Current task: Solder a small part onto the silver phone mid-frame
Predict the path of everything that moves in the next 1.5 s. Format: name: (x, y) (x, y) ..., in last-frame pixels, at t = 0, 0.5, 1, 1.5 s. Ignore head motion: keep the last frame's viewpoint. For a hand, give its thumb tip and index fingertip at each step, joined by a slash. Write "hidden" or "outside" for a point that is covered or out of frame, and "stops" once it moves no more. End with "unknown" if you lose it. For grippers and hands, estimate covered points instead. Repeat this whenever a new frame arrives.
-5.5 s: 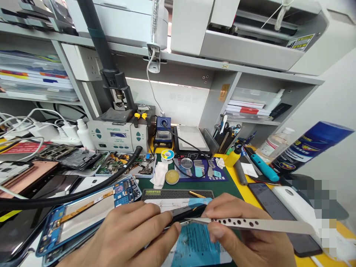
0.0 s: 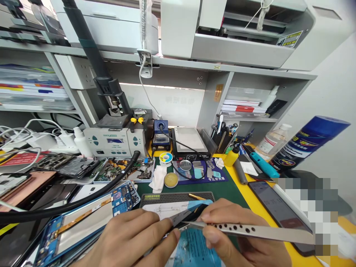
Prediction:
left hand: (169, 241)/(178, 235) (180, 252)/(185, 228) (164, 232)/(178, 231) (165, 229)/(177, 230)

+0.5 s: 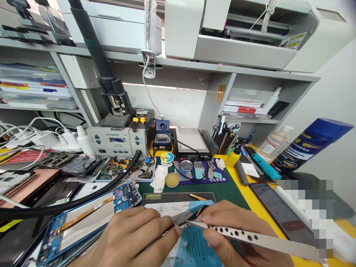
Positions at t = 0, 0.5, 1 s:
perforated metal tweezers: (253, 238) (253, 236) (250, 230)
left hand: (182, 251)/(186, 228) (166, 231)/(180, 230) (167, 228)/(179, 229)

